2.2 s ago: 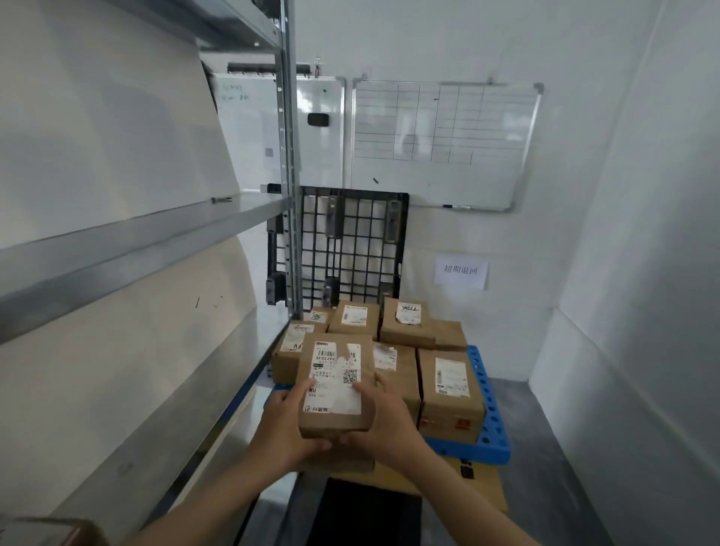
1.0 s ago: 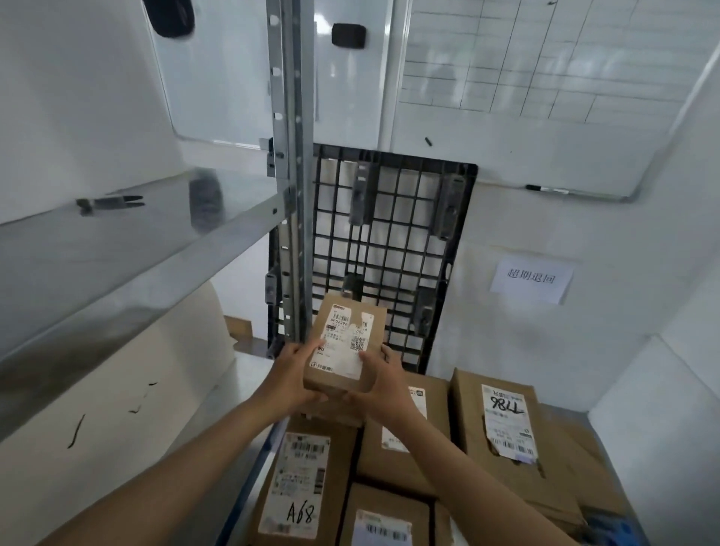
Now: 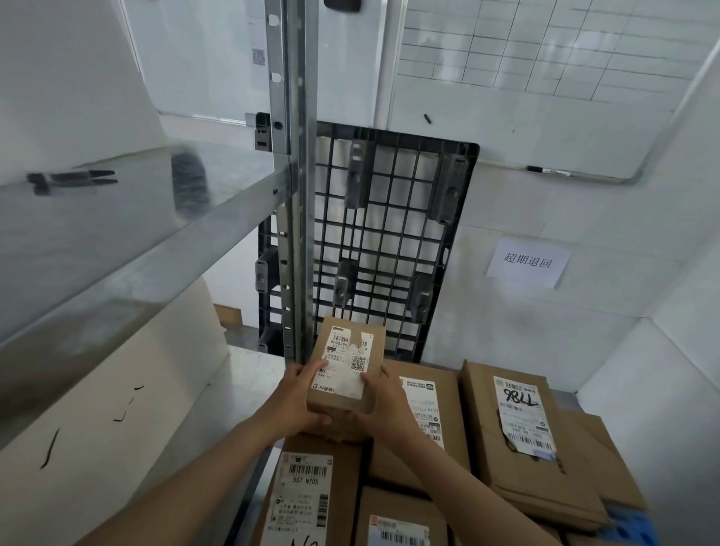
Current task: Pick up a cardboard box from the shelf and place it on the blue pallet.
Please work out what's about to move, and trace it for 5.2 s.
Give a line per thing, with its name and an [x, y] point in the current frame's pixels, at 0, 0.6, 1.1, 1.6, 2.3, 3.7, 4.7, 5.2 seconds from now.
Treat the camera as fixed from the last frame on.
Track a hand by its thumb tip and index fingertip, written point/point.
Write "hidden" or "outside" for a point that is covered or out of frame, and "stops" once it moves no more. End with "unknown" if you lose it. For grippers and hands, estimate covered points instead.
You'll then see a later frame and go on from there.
left hand: [336, 417]/[326, 355] [335, 410]/[324, 344] [305, 470]/[275, 402] outside unknown
right hand: [347, 408]/[360, 364] [349, 407]/[358, 356] [349, 438]/[342, 400] outside unknown

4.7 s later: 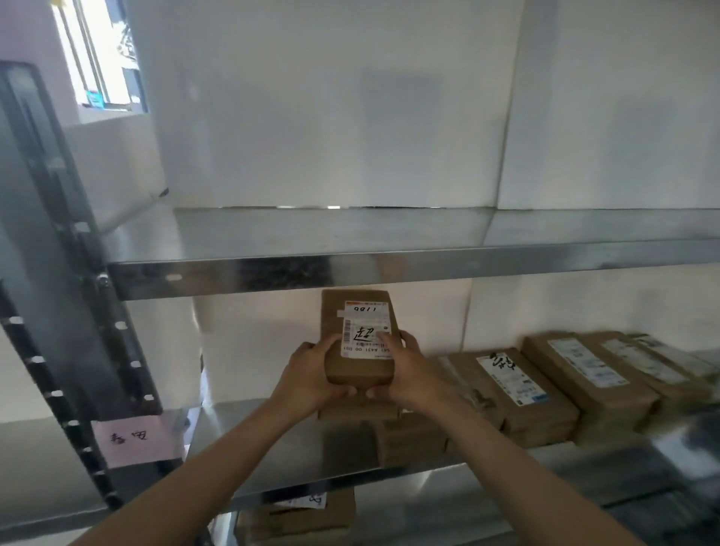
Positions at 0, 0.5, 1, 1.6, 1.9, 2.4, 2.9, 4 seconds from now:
cardboard box with red-topped label marked 1186: [358, 339] [634, 341] outside outside outside outside outside outside
left hand: [360, 387]/[344, 331] [612, 395]/[586, 331] outside outside outside outside outside outside
right hand: [364, 390]/[377, 323] [616, 398]/[629, 335] outside outside outside outside outside outside

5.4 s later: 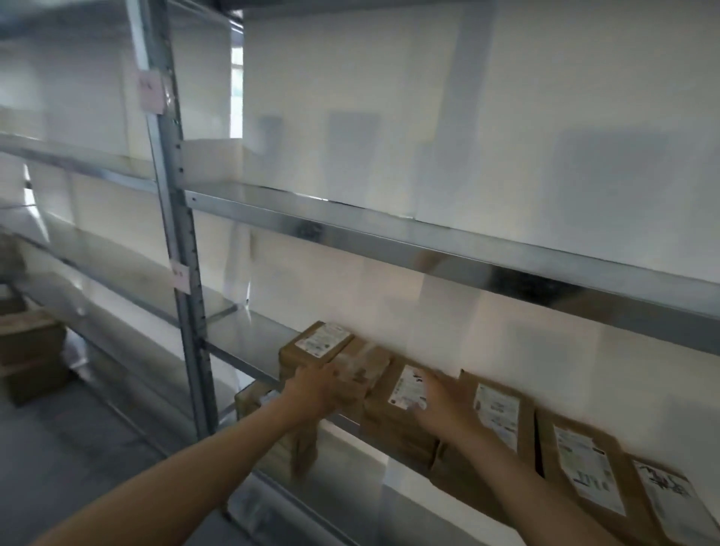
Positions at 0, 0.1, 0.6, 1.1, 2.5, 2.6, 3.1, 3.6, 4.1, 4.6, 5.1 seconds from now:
small cardboard box with printed barcode label: [316, 351] [316, 351] [316, 351] [312, 340] [299, 307] [309, 301] [462, 389] outside hidden hidden hidden
left hand: [339, 390]/[337, 373] [325, 366]/[322, 348] [284, 362]/[293, 334] [279, 357]/[294, 335] [282, 331]/[302, 303] [290, 323]/[311, 295] [424, 421]/[465, 376] outside unknown
right hand: [410, 400]/[413, 364] [376, 374]/[382, 344] [310, 369]/[324, 339] [281, 362]/[298, 338] [284, 332]/[310, 304] [294, 328]/[320, 298] [436, 434]/[489, 389] unknown

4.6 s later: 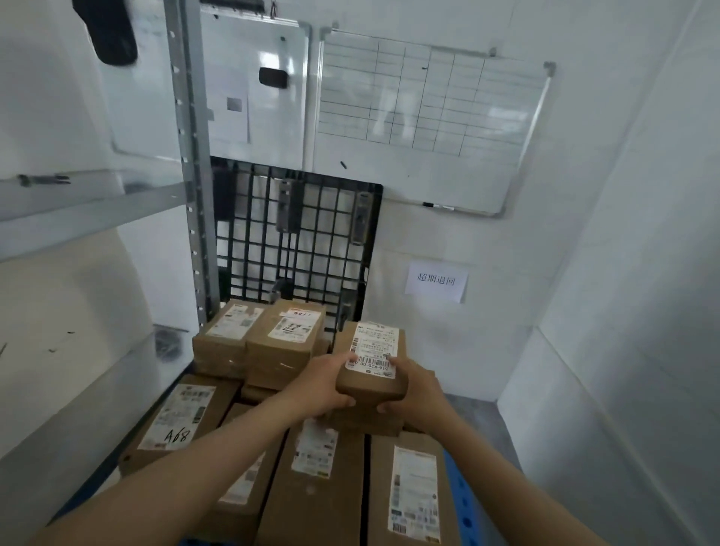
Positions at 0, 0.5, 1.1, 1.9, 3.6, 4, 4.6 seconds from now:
small cardboard box with printed barcode label: [372, 361] [362, 337] [363, 334] hidden hidden hidden hidden
left hand: [357, 401]/[358, 351] [349, 364]/[351, 326] [328, 351]/[328, 316] unknown
right hand: [375, 405]/[387, 351] [367, 363]/[376, 327] [346, 343]/[343, 309] outside unknown

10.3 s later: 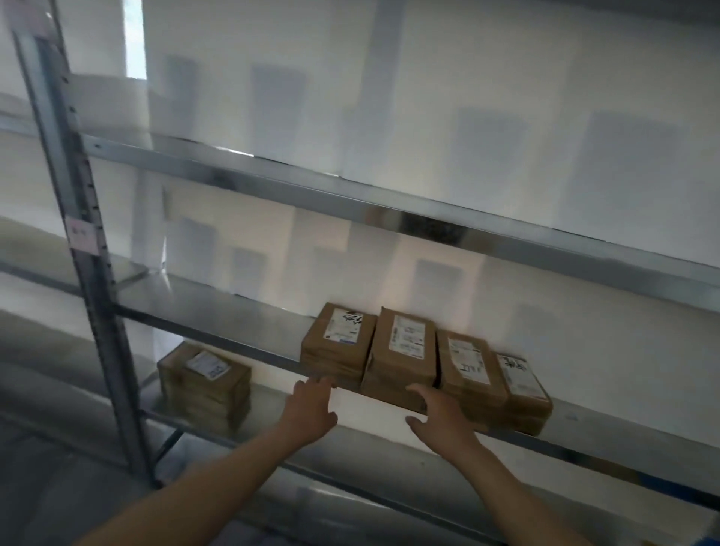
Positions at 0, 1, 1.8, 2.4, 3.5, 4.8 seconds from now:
cardboard box with scribbled blue-cornered label: [339, 341] [340, 328] [317, 317] [369, 282] outside outside
left hand: [337, 409]/[334, 381] [324, 353]/[324, 326] [304, 342]/[311, 307] [347, 310]/[372, 271] outside outside
right hand: [403, 414]/[405, 384] [342, 332]/[354, 315] [308, 345]/[328, 317] [360, 316]/[388, 288] outside outside

